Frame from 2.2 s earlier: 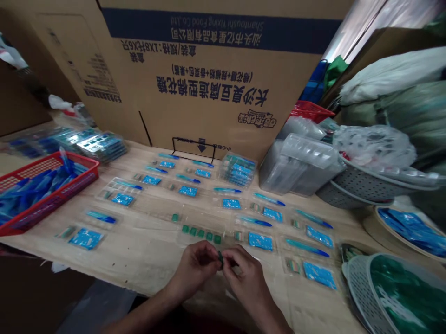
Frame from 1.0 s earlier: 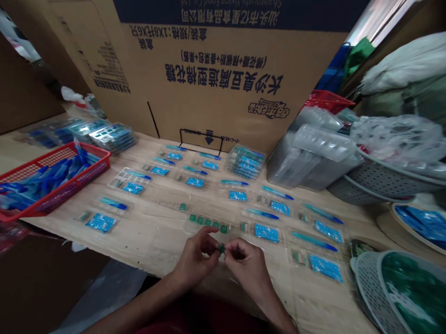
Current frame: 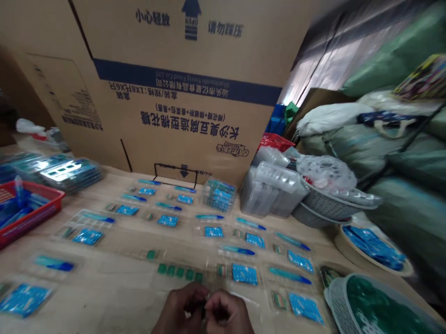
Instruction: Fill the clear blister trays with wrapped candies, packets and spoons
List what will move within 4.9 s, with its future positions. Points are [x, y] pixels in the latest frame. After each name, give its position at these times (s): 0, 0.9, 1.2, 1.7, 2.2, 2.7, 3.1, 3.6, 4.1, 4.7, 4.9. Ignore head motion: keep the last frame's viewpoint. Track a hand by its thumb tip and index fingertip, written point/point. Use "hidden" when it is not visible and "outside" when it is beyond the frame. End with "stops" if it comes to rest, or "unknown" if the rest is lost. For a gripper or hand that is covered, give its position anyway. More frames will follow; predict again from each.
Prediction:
green wrapped candy: [204, 311] [196, 309] [183, 301] [137, 285] [143, 267] [148, 254] stops
green wrapped candy: hidden hidden outside outside outside outside [176, 319] outside [177, 324] [152, 273] [137, 254]
left hand: [207, 310]/[212, 304] [190, 313]/[201, 296] [179, 303]/[182, 302] [124, 292]/[128, 275] [123, 278]/[128, 276] [124, 277]/[130, 274] outside/[177, 317] outside/[176, 333] outside [126, 279]/[127, 273] [119, 273]/[122, 265]
right hand: [206, 311]/[204, 313] [201, 317]/[200, 322] [188, 304]/[189, 305] [140, 287]/[139, 290] [139, 262]/[138, 268] outside [183, 327]/[180, 326] outside [190, 323]/[186, 329] [143, 276]/[138, 280] [135, 259]/[131, 261]

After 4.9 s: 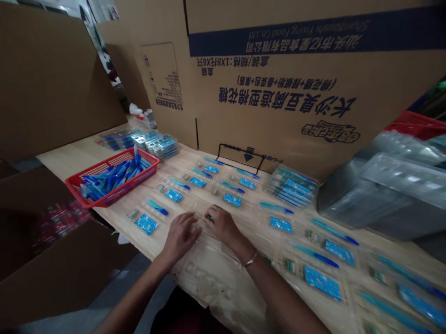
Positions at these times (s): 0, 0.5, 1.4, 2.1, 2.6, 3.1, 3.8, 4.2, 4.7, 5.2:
green wrapped candy: hidden hidden hidden hidden [396, 309] [259, 272] [257, 268] [258, 270] [236, 264] [218, 236]
right hand: [207, 222]/[205, 223] [209, 219]/[204, 221] outside unknown

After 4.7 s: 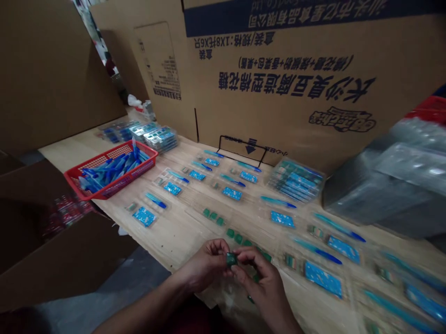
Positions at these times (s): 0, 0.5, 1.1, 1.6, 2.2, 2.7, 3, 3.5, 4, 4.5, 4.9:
green wrapped candy: [231, 259] [214, 228] [202, 206] stops
green wrapped candy: [255, 294] [255, 294] [259, 280] [256, 280] [254, 298] [252, 285] [245, 270] [214, 246] [193, 204] hidden hidden
left hand: [234, 259]/[228, 258] [193, 215]/[195, 212] [217, 241]/[218, 239] [257, 292]/[252, 281] [257, 302]/[247, 296] [253, 286]/[244, 271] [246, 265]/[242, 254] [214, 238]/[213, 231] [188, 210]/[189, 205] [188, 212]/[188, 197] [189, 213]/[187, 196]
right hand: [236, 265]/[238, 267] [200, 209]/[198, 210] [267, 294]/[257, 298] [261, 292]/[260, 295] [255, 310]/[256, 297] [251, 291]/[262, 294] [250, 277]/[250, 276] [217, 248]/[212, 248] [195, 204]/[194, 204] [192, 201]/[189, 204] [190, 201]/[187, 203]

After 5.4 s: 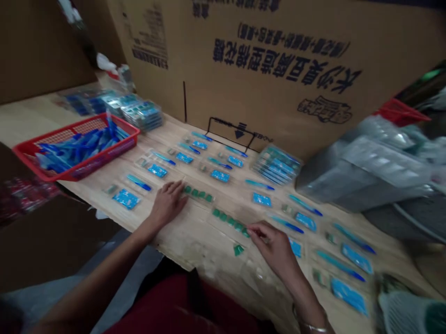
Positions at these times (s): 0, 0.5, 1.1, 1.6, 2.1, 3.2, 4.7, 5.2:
green wrapped candy: [238, 249] [238, 251] [259, 277] [282, 305] [289, 304] [302, 317] [307, 303] [307, 303]
left hand: [187, 199]/[187, 187] [224, 250]/[227, 235] [233, 263]/[243, 265] [287, 306]/[284, 295] [271, 288]/[284, 292] [299, 315]/[309, 324] [305, 299]/[302, 291] [284, 245]/[296, 257]
right hand: [250, 231]/[245, 233] [239, 255]/[234, 250] [243, 268]/[237, 269] [289, 311]/[292, 315] [315, 317]/[311, 321] [305, 323]/[303, 325] outside [286, 269]/[283, 247]

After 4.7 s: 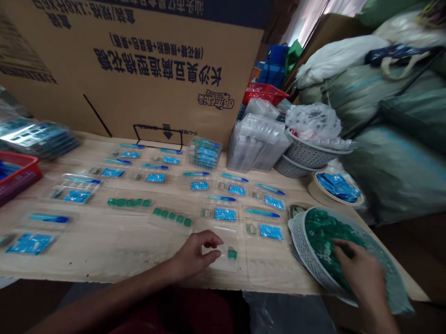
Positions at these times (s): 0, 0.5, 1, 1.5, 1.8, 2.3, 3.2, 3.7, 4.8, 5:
green wrapped candy: hidden [209, 229] [206, 230] [202, 234] [228, 238] [221, 255] [214, 253] [210, 252] stops
green wrapped candy: hidden hidden hidden hidden hidden [196, 243] [199, 248] [219, 248] hidden hidden
left hand: [223, 252]/[224, 247] [205, 218]/[215, 223] [202, 234]/[199, 228] [203, 234]/[198, 233] [206, 241]/[202, 238] [201, 236]/[203, 235] [204, 254]/[198, 251] [202, 244]/[199, 242] [195, 243]/[199, 236] [198, 248]/[196, 240]
right hand: [334, 244]/[331, 242] [207, 236]/[201, 219] [209, 231]/[207, 228] [202, 236]/[203, 233] [226, 243]/[223, 240] [224, 255]/[216, 253] [205, 251]/[202, 247] [220, 251]/[219, 249] [201, 248]/[197, 245] [201, 249]/[199, 245]

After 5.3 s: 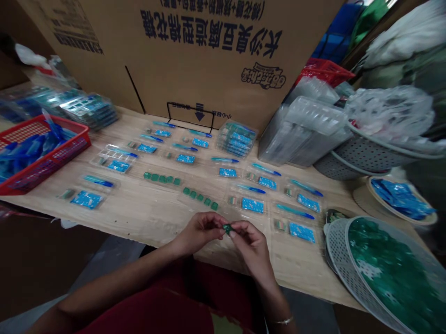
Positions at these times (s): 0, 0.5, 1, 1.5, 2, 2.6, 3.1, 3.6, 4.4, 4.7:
green wrapped candy: [227, 228] [226, 233] [225, 236] [224, 234] [224, 231] [223, 232] [229, 234] [234, 235] [240, 236] [240, 236]
left hand: [230, 235]/[229, 228] [228, 234]/[225, 232] [228, 237]/[225, 234] [221, 237]/[222, 235] [220, 234]/[218, 229] [219, 228]/[217, 225] [230, 238]/[225, 229] [211, 238]/[223, 234] [227, 240]/[233, 240] [238, 238]/[242, 231]
right hand: [231, 232]/[231, 230] [228, 235]/[228, 235] [227, 235]/[228, 235] [224, 237]/[226, 234] [230, 236]/[232, 236] [227, 239]/[230, 235] [235, 234]/[236, 233] [228, 236]/[223, 241] [368, 261]/[365, 259] [266, 236]/[263, 235]

